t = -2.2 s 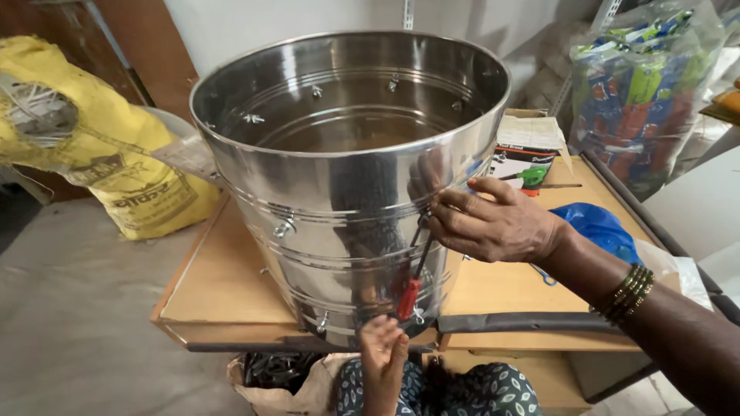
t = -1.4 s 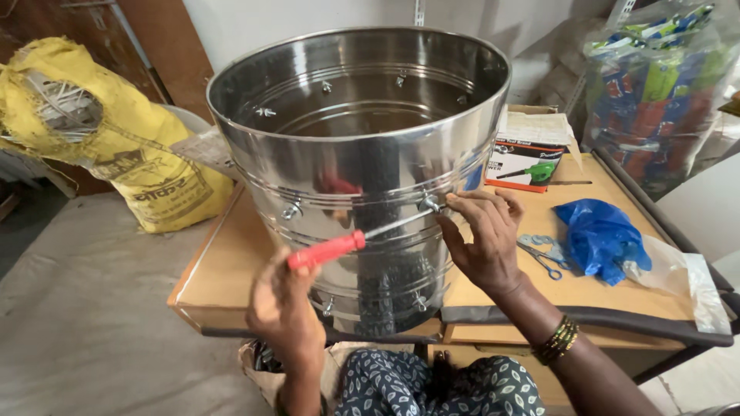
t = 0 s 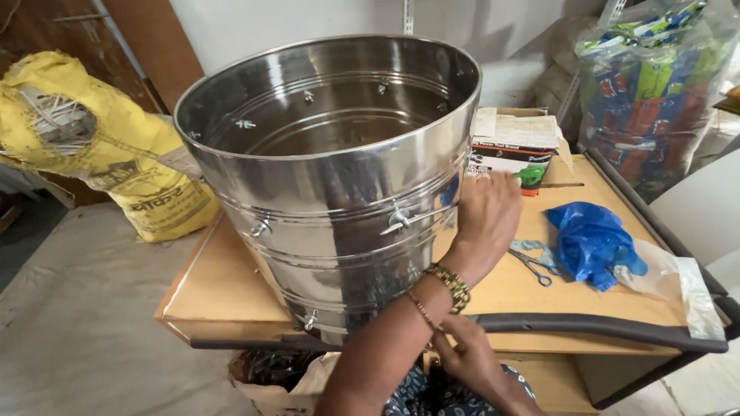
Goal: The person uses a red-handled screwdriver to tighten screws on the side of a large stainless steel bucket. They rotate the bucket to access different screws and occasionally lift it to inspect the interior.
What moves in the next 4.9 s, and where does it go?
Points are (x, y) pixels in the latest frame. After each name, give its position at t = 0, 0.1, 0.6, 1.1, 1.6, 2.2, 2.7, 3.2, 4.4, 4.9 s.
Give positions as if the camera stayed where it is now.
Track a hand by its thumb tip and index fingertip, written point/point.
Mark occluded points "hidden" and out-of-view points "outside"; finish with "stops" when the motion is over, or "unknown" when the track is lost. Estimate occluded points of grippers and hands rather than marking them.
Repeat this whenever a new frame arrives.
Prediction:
red-handled screwdriver: (445, 209) (441, 218) (429, 238) (417, 256) (396, 270) (390, 283) (336, 281) (318, 234) hidden (360, 225)
left hand: (507, 192)/(504, 187) (498, 216)/(496, 210) (441, 243)/(457, 231) (420, 309)/(412, 300) (426, 343)/(431, 330) (371, 316)/(386, 312) (288, 319)/(292, 312) (264, 229)/(256, 210) (489, 50)/(469, 66) (341, 27)/(350, 86)
right hand: (435, 333)/(429, 318) (447, 334)/(442, 323) (424, 253)/(382, 233) (419, 220)/(383, 215) (410, 224)/(392, 221) (402, 233)/(391, 217) (408, 228)/(403, 215) (412, 241)/(411, 216) (387, 279)/(393, 250) (421, 301)/(407, 286)

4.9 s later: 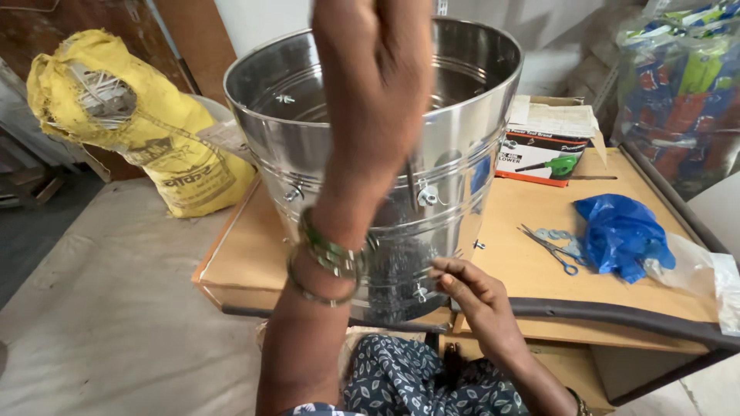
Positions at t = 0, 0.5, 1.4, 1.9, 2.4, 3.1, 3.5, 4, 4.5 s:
large stainless steel bucket: (376, 173) (376, 173) (366, 160) (362, 158) (367, 161) (354, 159) (352, 160) (363, 164) (363, 164)
red-handled screwdriver: (410, 183) (504, 294) (553, 319) (538, 319) (556, 223) (466, 163) (448, 166) (442, 252) (361, 242)
metal eye bolt: hidden hidden hidden (413, 197) (413, 197) (413, 197) (417, 205) (439, 214) (429, 202)
left hand: outside/(411, 51) (627, 375)/(629, 343) (561, 83)/(524, 86) (443, 109)/(400, 125) (372, 133)/(316, 140) (346, 128)/(285, 149) (349, 130)/(289, 151) (400, 298)/(393, 283) (316, 277)/(302, 257)
right hand: (448, 278)/(434, 264) (561, 318)/(543, 302) (566, 321)/(540, 316) (556, 323)/(537, 312) (587, 243)/(577, 213) (496, 156)/(454, 142) (509, 141)/(459, 129) (444, 276)/(442, 262) (364, 280)/(362, 277)

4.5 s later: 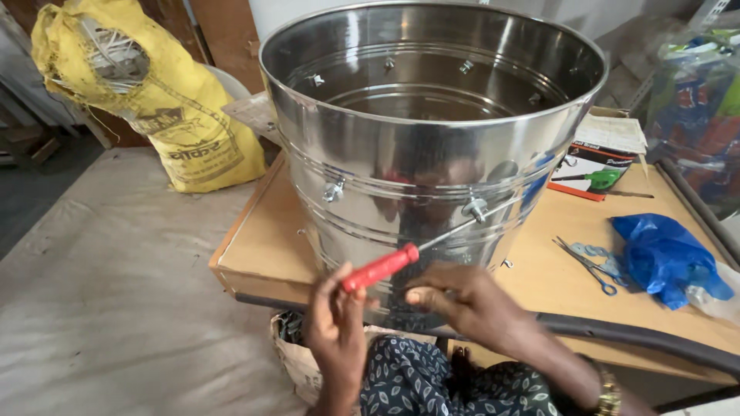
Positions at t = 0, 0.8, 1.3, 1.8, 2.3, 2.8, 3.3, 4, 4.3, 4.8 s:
red-handled screwdriver: (410, 252) (548, 208) (446, 270) (342, 212) (479, 121) (559, 173) (489, 254) (497, 273) (474, 267) (409, 239)
metal eye bolt: (476, 209) (476, 211) (469, 215) (477, 210) (482, 216) (488, 223) (477, 216) stops
left hand: (358, 287)/(344, 262) (448, 304)/(450, 287) (435, 303)/(436, 286) (343, 213)/(307, 201) (420, 195)/(386, 153) (452, 158)/(436, 116) (456, 287)/(449, 268) (500, 282)/(504, 275) (473, 295)/(476, 286) (355, 260)/(312, 249)
right hand: (414, 296)/(406, 289) (609, 182)/(606, 189) (449, 300)/(443, 286) (382, 234)/(359, 188) (458, 119)/(466, 99) (621, 93)/(617, 95) (503, 271)/(489, 274) (520, 257)/(481, 230) (527, 220)/(482, 207) (494, 217)/(497, 205)

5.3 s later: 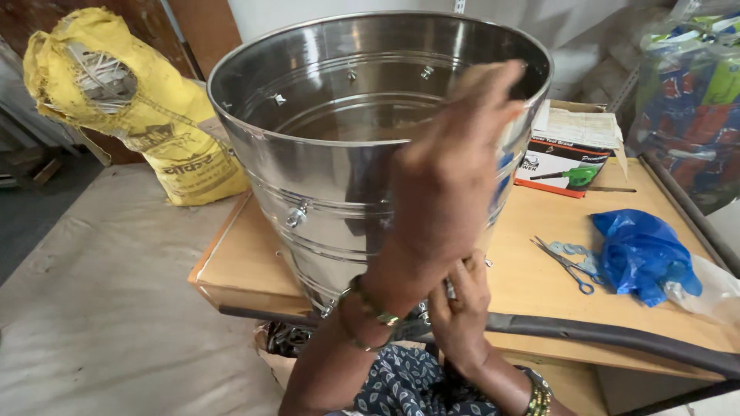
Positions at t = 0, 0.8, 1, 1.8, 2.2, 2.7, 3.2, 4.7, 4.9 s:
red-handled screwdriver: (420, 250) (478, 246) (473, 252) (451, 275) (438, 274) (415, 271) (358, 262) (515, 117) (522, 120)
metal eye bolt: (448, 220) (444, 219) hidden hidden hidden hidden (435, 231) hidden hidden
left hand: (509, 111)/(504, 70) (517, 288)/(517, 280) (518, 287)/(517, 276) (463, 313)/(450, 317) (425, 297)/(462, 296) (399, 298)/(420, 290) (308, 283)/(319, 277) (530, 145)/(508, 91) (540, 146)/(516, 96)
right hand: (439, 276)/(436, 257) (500, 360)/(474, 327) (457, 262)/(405, 255) (470, 240)/(428, 233) (452, 240)/(430, 231) (435, 236)/(413, 226) (452, 243)/(437, 231) (413, 296)/(418, 274) (414, 293)/(421, 267)

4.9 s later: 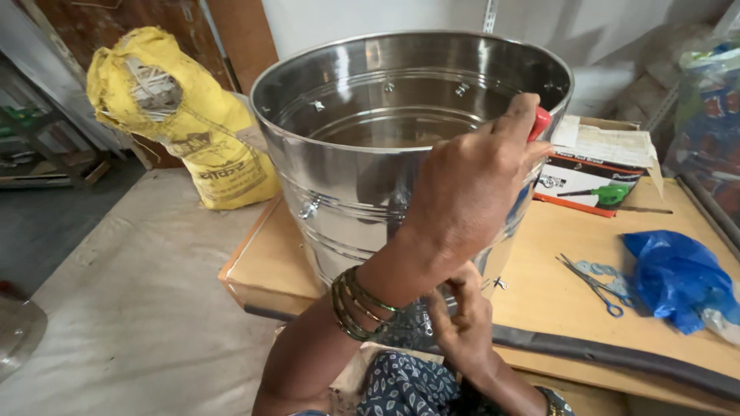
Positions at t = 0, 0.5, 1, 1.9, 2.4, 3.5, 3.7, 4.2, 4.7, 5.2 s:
red-handled screwdriver: (538, 124) (517, 123) (459, 182) outside (644, 182) (542, 207) (502, 250) (389, 277) (508, 167) (460, 270)
metal eye bolt: hidden hidden (437, 233) (358, 219) (316, 211) stops
left hand: (556, 149)/(533, 101) (531, 143)/(534, 99) (505, 141)/(486, 102) (590, 111)/(558, 116) (467, 145)/(416, 158) (419, 307)/(417, 292) (445, 325)/(445, 307) (361, 303)/(347, 277) (486, 183)/(442, 117) (457, 313)/(452, 292)
right hand: (430, 292)/(438, 267) (516, 176)/(537, 141) (484, 151)/(485, 73) outside (684, 166)/(714, 117) (580, 195)/(584, 188) (525, 261)/(517, 259) (389, 306)/(387, 293) (537, 115)/(541, 92) (472, 288)/(463, 288)

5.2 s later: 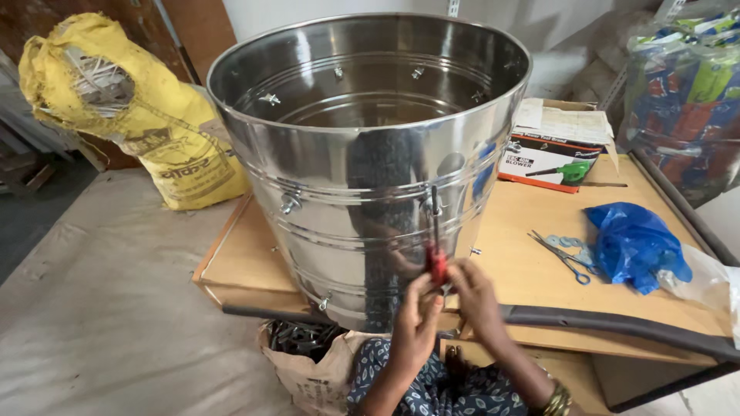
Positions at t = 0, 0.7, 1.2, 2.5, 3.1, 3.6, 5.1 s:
red-handled screwdriver: (438, 254) (394, 169) (478, 225) (451, 178) (452, 217) (433, 230) hidden
left hand: (437, 297)/(431, 276) (375, 165)/(346, 120) (456, 288)/(451, 273) (442, 172)/(446, 144) (443, 275)/(437, 250) (438, 277)/(432, 261) (473, 162)/(473, 116)
right hand: (450, 271)/(442, 272) (383, 189)/(369, 142) (509, 215)/(498, 218) (458, 166)/(461, 119) (481, 230)/(484, 225) (440, 265)/(440, 260) (432, 256)/(433, 251)

